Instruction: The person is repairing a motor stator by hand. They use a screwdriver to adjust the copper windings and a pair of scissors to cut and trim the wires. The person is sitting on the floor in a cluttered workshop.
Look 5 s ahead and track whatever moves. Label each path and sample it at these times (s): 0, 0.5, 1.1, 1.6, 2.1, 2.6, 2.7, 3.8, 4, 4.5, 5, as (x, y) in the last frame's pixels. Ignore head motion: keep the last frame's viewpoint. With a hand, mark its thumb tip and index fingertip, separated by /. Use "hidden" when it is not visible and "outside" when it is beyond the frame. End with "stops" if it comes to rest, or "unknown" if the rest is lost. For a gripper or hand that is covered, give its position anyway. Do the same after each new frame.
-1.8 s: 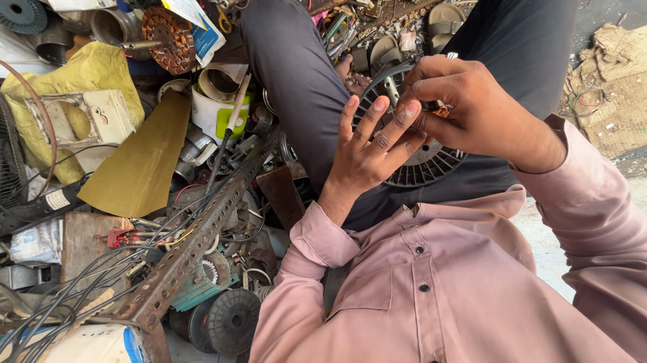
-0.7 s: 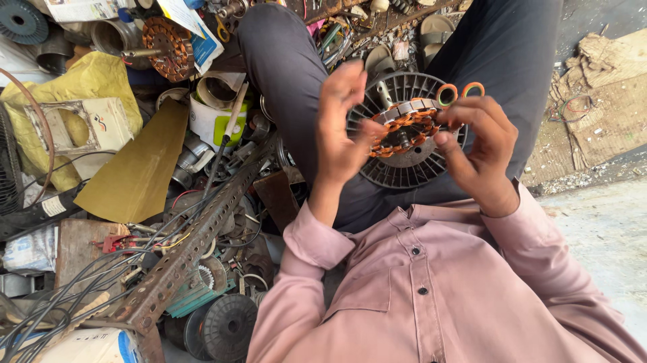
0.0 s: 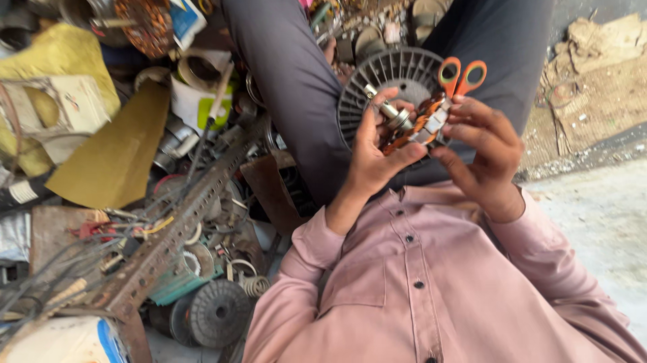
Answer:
copper-wound motor stator with shaft: (419, 128) (421, 131) (426, 138) stops
left hand: (416, 146)/(393, 89) (422, 160)/(386, 104) (429, 169)/(395, 110) (428, 169)/(395, 108) (429, 169)/(397, 110) (428, 169)/(396, 111) (427, 168)/(396, 110) (427, 169)/(395, 110) (426, 168)/(396, 110) (427, 169)/(393, 116) (423, 170)/(390, 106)
right hand: (430, 147)/(447, 125) (433, 147)/(442, 135) (445, 157)/(444, 152) (447, 157)/(451, 146) (453, 153)/(456, 143) (451, 161)/(452, 149) (458, 158)/(463, 142) (452, 153)/(447, 152) (449, 164)/(460, 146) (453, 161)/(463, 143) (447, 165)/(455, 144)

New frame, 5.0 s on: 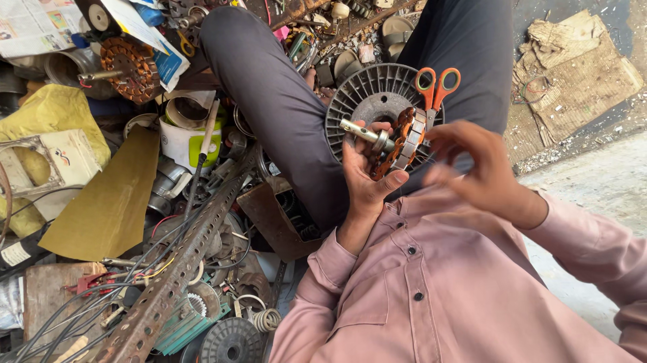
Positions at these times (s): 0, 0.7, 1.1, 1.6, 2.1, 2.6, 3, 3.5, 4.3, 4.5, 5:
right hand: (425, 168)/(430, 148) (424, 151)/(428, 138) (428, 161)/(431, 157) (425, 149)/(427, 145) (425, 161)/(430, 142) (425, 156)/(427, 152) (433, 160)/(438, 141) (433, 164)/(434, 151) (431, 155)/(428, 168) (433, 164)/(438, 153) (434, 165)/(436, 150)

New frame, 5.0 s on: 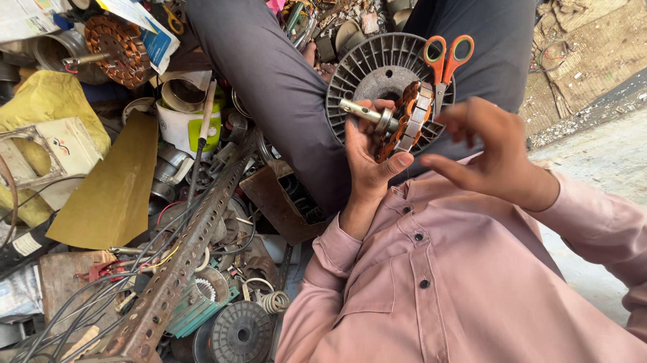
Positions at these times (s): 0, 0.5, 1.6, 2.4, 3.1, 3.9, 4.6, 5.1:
orange-handled scissors: (442, 78) (442, 78) (442, 78) (442, 78) (443, 80) (465, 150) (449, 161) (441, 74)
left hand: (406, 158)/(369, 100) (408, 159)/(371, 99) (406, 157)/(370, 99) (407, 158)/(372, 100) (404, 157)/(369, 101) (406, 156)/(370, 100) (407, 155)/(371, 100) (400, 140)/(370, 87)
right hand: (434, 149)/(437, 132) (440, 156)/(445, 142) (437, 131)/(439, 146) (433, 152)/(442, 141) (460, 68)/(431, 60) (462, 179)/(460, 153) (439, 187)/(445, 170) (440, 101)/(461, 84)

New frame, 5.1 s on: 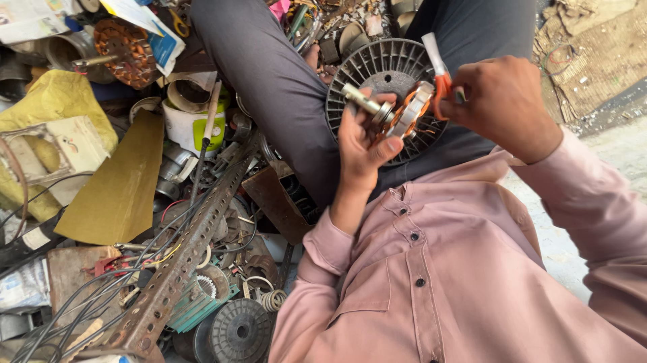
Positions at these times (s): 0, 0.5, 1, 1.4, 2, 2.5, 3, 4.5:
copper-wound motor stator with shaft: (405, 113) (378, 106) (369, 107) (355, 110) (340, 99) (352, 103) (369, 112) (359, 113)
orange-handled scissors: (441, 77) (419, 91) (433, 94) stops
left hand: (396, 141)/(369, 88) (351, 106)/(362, 74) (346, 113)/(353, 75) (361, 134)/(341, 79) (320, 115)/(328, 73) (328, 115)/(337, 78) (340, 118)/(338, 86) (332, 83)/(319, 58)
right hand: (438, 103)/(458, 86) (414, 115)/(423, 104) (394, 122)/(403, 121) (384, 91)/(376, 87) (364, 107)/(376, 85) (378, 102)/(388, 103) (393, 77)/(384, 72) (403, 95)/(394, 104)

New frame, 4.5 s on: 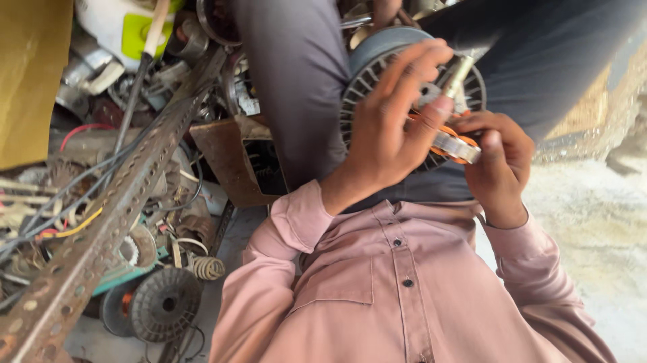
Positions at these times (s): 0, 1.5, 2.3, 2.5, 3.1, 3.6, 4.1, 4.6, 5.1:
copper-wound motor stator with shaft: (441, 137) (474, 170) (481, 163) (485, 166) (485, 166) (480, 163) (492, 164) stops
left hand: (447, 100)/(440, 55) (475, 215)/(517, 113) (474, 216)/(513, 113) (477, 220)/(516, 115) (481, 219)/(517, 116) (480, 217)/(519, 115) (480, 222)/(515, 109) (473, 232)/(511, 116) (471, 233)/(505, 114)
right hand: (495, 135)/(467, 132) (525, 164)/(531, 167) (578, 168)/(588, 160) (568, 183)/(586, 160) (528, 202)/(550, 199) (483, 170)/(497, 162) (577, 167)/(606, 153) (498, 177)/(520, 164) (548, 181)/(566, 175)

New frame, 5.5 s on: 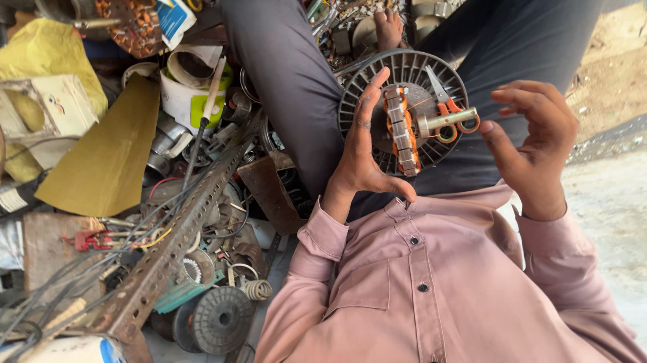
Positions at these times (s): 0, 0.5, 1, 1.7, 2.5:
left hand: (411, 201)/(372, 90) (366, 199)/(331, 107) (371, 190)/(337, 101) (419, 164)/(382, 93) (299, 136)/(311, 126)
right hand: (482, 119)/(498, 93) (456, 129)/(465, 98) (443, 128)/(444, 98) (439, 112)/(426, 103) (331, 170)/(302, 154)

